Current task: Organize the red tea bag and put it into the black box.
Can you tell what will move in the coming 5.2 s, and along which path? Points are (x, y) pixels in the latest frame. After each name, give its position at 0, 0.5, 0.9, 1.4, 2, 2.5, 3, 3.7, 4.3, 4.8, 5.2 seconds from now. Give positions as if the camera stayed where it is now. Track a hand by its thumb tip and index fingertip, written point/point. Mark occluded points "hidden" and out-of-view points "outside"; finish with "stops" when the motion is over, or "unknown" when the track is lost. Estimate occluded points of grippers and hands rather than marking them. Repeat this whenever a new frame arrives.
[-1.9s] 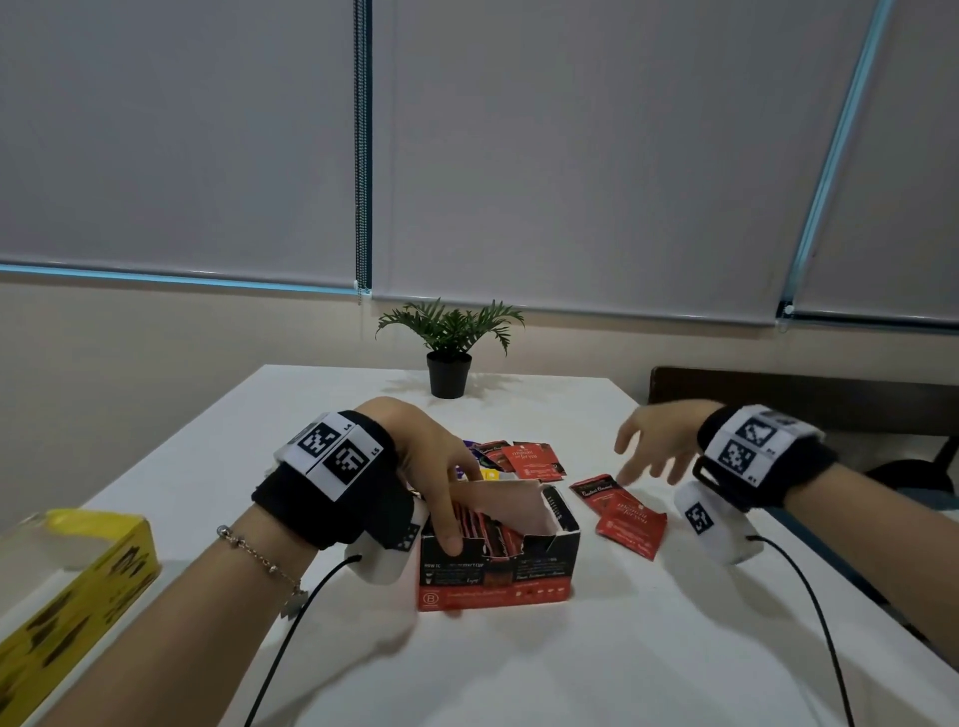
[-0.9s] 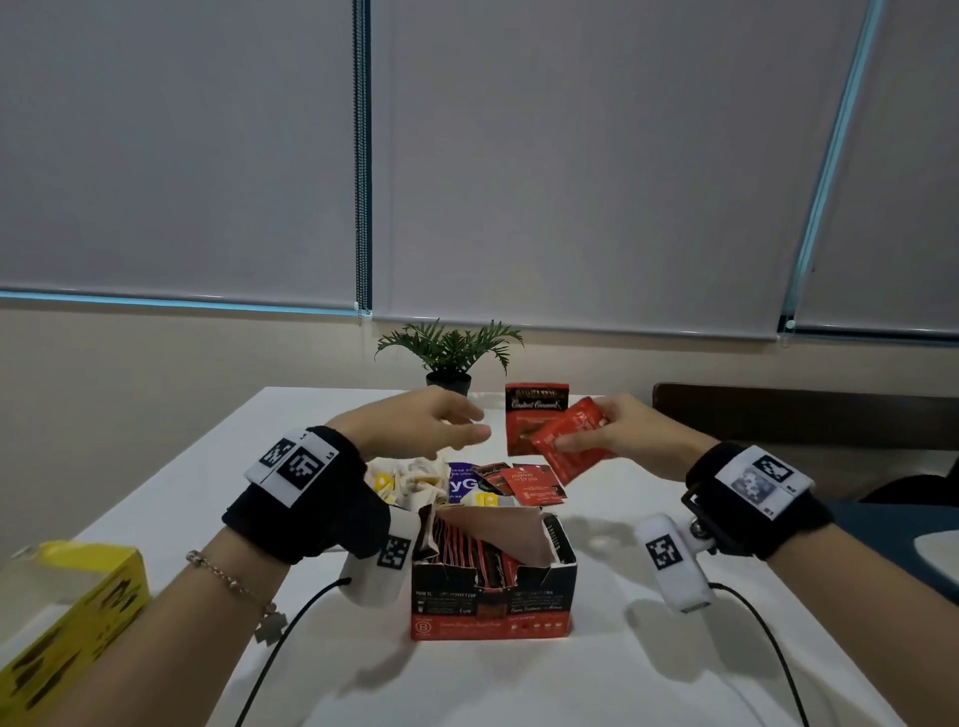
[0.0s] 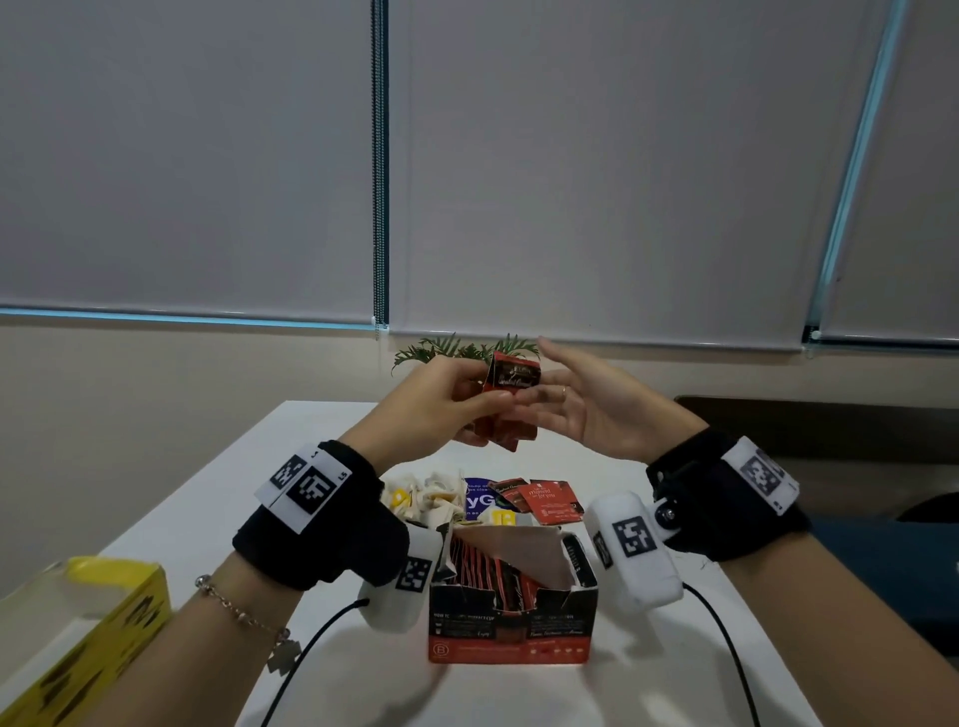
stack of red tea packets: (511, 393) (478, 374) (449, 373) (460, 383) (460, 397) (466, 399) (447, 388) (432, 381) (450, 393) (465, 408) (465, 420)
red tea packet: (551, 502) (551, 502) (543, 501) (611, 516) (536, 400) (473, 400) (450, 394) (431, 388) (449, 399) hidden hidden
pair of red tea packets: (514, 495) (514, 495) (514, 495) (514, 495) (514, 495) (514, 495) (542, 502) (532, 494) (532, 404) (526, 365) (522, 375)
left hand: (513, 393)/(518, 390) (456, 387)/(477, 365) (434, 378)/(451, 291) (426, 392)/(475, 385) (468, 387)/(476, 395) (461, 397)/(461, 388) (437, 389)/(446, 363) (420, 382)/(434, 354) (433, 382)/(456, 358) (447, 384)/(481, 371) (446, 399)/(458, 407)
right hand: (534, 342)/(506, 378) (540, 391)/(529, 398) (558, 533)/(526, 499) (601, 502)/(585, 492) (539, 371)/(527, 367) (524, 366)/(516, 384) (573, 526)/(548, 501) (525, 508)/(547, 504) (548, 420)/(542, 393) (534, 382)/(535, 343) (526, 393)/(525, 352)

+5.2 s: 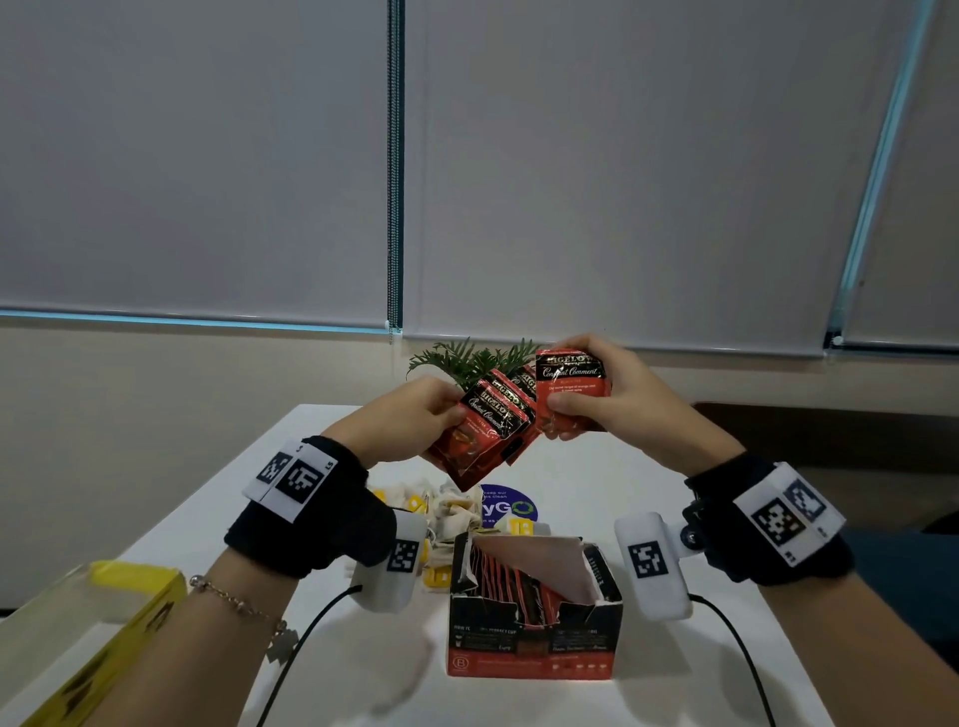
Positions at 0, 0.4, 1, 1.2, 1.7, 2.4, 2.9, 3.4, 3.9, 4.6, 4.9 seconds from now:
stack of red tea packets: (485, 427) (484, 424) (488, 402) (487, 386) (503, 389) (515, 377) (483, 371) (488, 387) (535, 422) (540, 444) (549, 439)
pair of red tea packets: (569, 390) (562, 395) (570, 365) (575, 368) (505, 397) hidden hidden hidden hidden hidden hidden
left hand: (467, 406)/(478, 414) (465, 403)/(478, 419) (460, 384)/(476, 386) (455, 370)/(476, 371) (467, 375)/(487, 380) (507, 326)/(520, 324) (526, 365)/(490, 287) (537, 402)/(513, 310) (539, 485)/(548, 355) (540, 493)/(558, 347) (567, 506)/(579, 341)
right hand: (548, 401)/(547, 359) (548, 404)/(542, 364) (568, 350)/(575, 343) (582, 352)/(581, 341) (486, 388)/(498, 361) (516, 373)/(500, 359) (497, 367)/(466, 378) (497, 406)/(485, 431) (531, 388)/(537, 421) (542, 442)/(538, 462) (556, 432)/(546, 448)

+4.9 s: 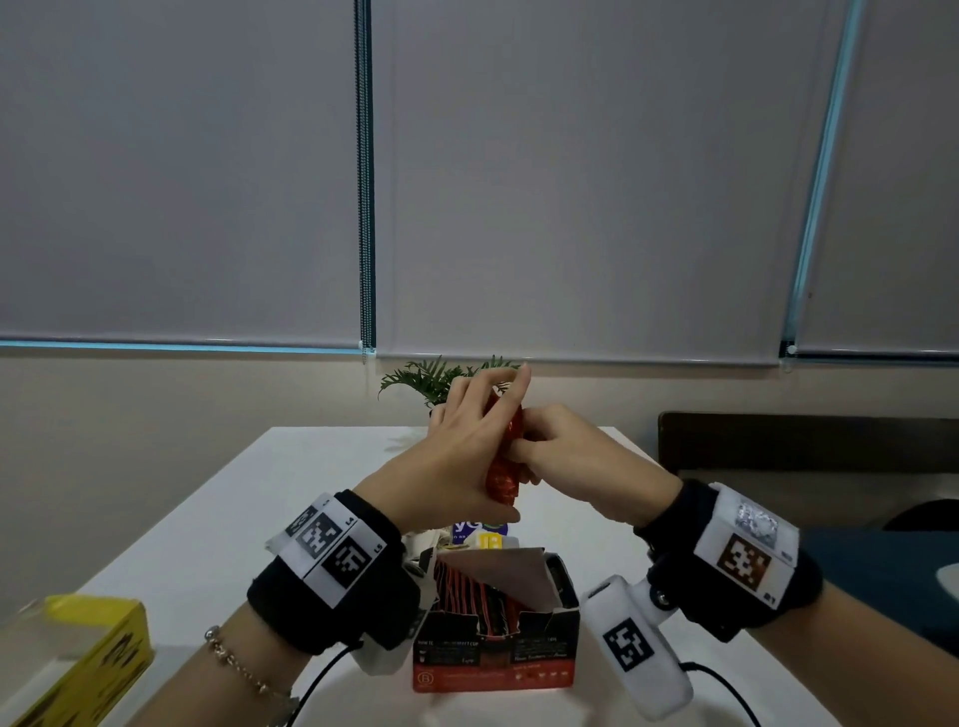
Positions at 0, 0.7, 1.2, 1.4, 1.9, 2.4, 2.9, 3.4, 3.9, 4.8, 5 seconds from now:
black and red tea box: (496, 625) (496, 625) (496, 625) (496, 625) (496, 625) (502, 635) (500, 637) (496, 644) (496, 646) (509, 639) (509, 640)
stack of red tea packets: (505, 454) (513, 389) (518, 438) (528, 462) (573, 498) (579, 517) (558, 560) (539, 573) (538, 569) (530, 617) (530, 617)
left hand: (525, 518)/(530, 360) (493, 385)/(494, 382) (503, 416)/(504, 408) (515, 437)/(516, 432) (550, 458)/(533, 439) (481, 675)/(533, 581) (497, 684)/(520, 602) (499, 677)/(501, 617) (504, 675)/(500, 629) (461, 623)/(469, 562) (457, 607)/(429, 585)
right hand: (513, 447)/(502, 463) (527, 398)/(513, 406) (507, 437)/(506, 416) (514, 442)/(515, 439) (556, 470)/(555, 470) (558, 488)/(559, 492) (536, 537)/(549, 521) (526, 528)/(540, 526) (518, 550)/(520, 537) (545, 568)/(574, 556) (547, 596)/(575, 580)

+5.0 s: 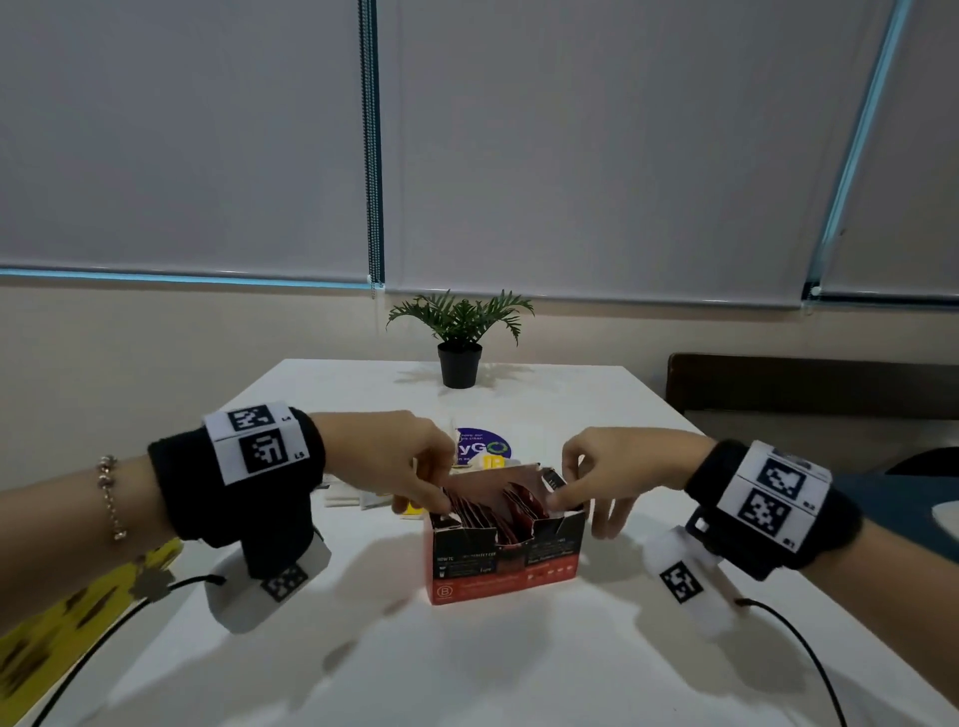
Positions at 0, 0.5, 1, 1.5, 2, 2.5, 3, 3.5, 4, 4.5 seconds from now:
black and red tea box: (505, 540) (495, 536) (503, 552) (502, 547) (504, 555) (505, 553) (507, 550) (511, 546) (479, 580) (467, 565)
left hand: (457, 508)/(431, 489) (444, 475)/(434, 453) (454, 491)/(455, 434) (477, 450)/(483, 427) (497, 465)/(492, 442) (502, 512)/(510, 499) (508, 515)/(518, 505) (491, 549)/(516, 460) (506, 504)/(476, 472) (478, 564)/(493, 478)
right hand: (543, 504)/(571, 492) (539, 453)/(537, 486) (543, 480)/(533, 476) (576, 453)/(571, 437) (564, 492)/(595, 487) (564, 551)/(539, 540) (563, 544)/(546, 539) (570, 573)/(544, 473) (569, 556)/(556, 565) (563, 577)/(583, 576)

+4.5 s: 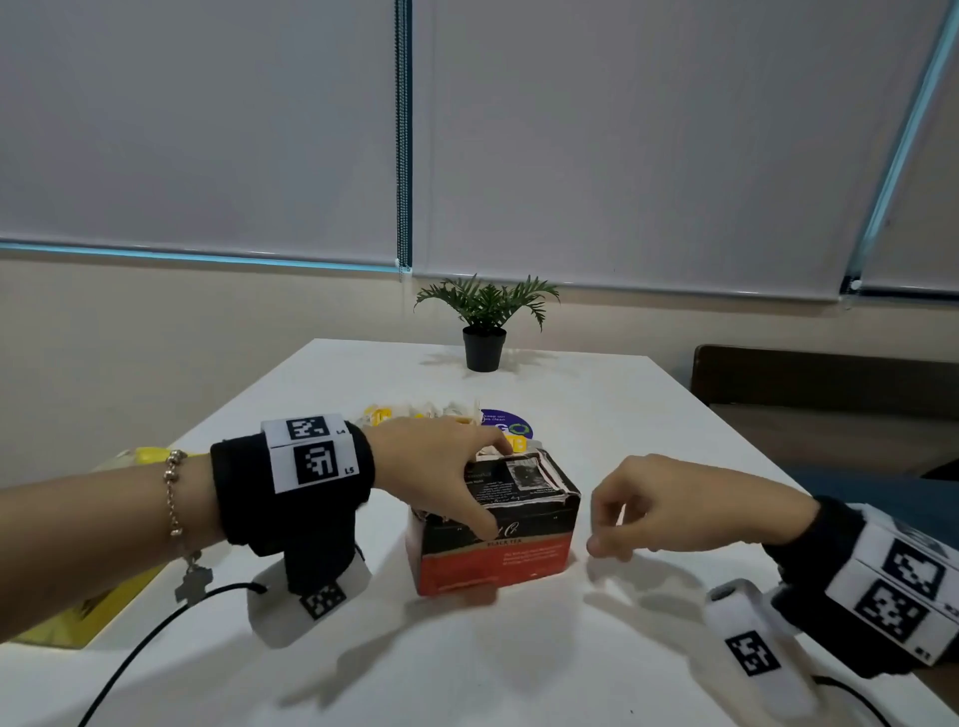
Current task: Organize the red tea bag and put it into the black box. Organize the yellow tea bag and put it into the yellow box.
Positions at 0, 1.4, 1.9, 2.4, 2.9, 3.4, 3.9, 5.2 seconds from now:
black and red tea box: (493, 526) (603, 398) stops
yellow tea box: (97, 555) (85, 530) (394, 616) (639, 590) (666, 465) (636, 428) stops
pile of yellow-tagged tea bags: (423, 415) (423, 415) (423, 415) (423, 415) (423, 415) (457, 435) (428, 475) (424, 523)
left hand: (502, 530)/(518, 452) (57, 594)/(111, 528) (349, 679)/(369, 655) (579, 623)/(592, 612) (429, 408)/(407, 382) (474, 456)/(476, 405) (463, 496)/(464, 442) (461, 452)/(477, 430)
right hand: (583, 547)/(603, 547) (449, 480)/(458, 384) (471, 468)/(476, 496) (660, 515)/(633, 491) (709, 448)/(697, 426) (489, 516)/(494, 414) (462, 528)/(457, 492) (540, 475)/(512, 453)

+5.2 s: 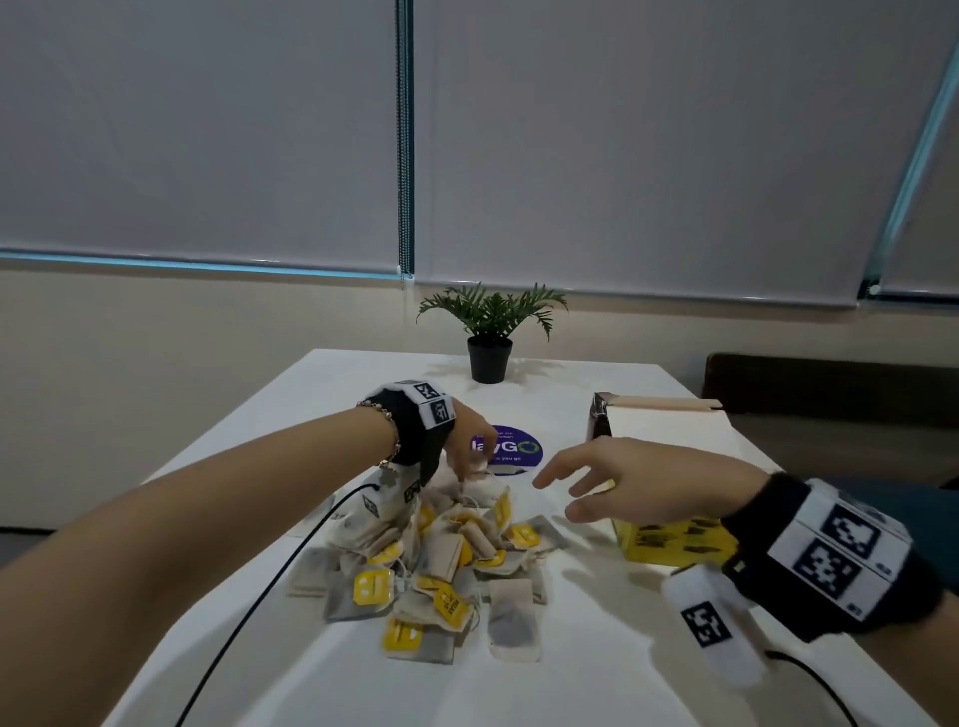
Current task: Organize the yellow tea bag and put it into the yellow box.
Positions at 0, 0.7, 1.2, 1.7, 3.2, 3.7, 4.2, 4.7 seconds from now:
yellow-tagged tea bag: (468, 483) (460, 464) (485, 435) (480, 433) (500, 439) (470, 398) (463, 421) (488, 391)
yellow-tagged tea bag: hidden (516, 479) (506, 430) hidden hidden hidden hidden hidden
yellow-tagged tea bag: (532, 535) (532, 535) (532, 535) (532, 535) (503, 437) hidden hidden hidden
yellow-tagged tea bag: hidden hidden hidden hidden (522, 527) (523, 527) (526, 421) (512, 368)
left hand: (468, 476)/(484, 451) (464, 461)/(469, 445) (491, 427)/(491, 417) (490, 417)/(479, 413) (507, 417)/(501, 407) (472, 373)/(472, 348) (472, 396)/(475, 389) (491, 363)/(492, 358)
right hand: (557, 511)/(526, 485) (522, 461)/(520, 463) (502, 409)/(509, 407) (514, 450)/(510, 437) (506, 409)/(513, 387) (541, 561)/(502, 533) (523, 420)/(529, 419) (513, 362)/(494, 368)

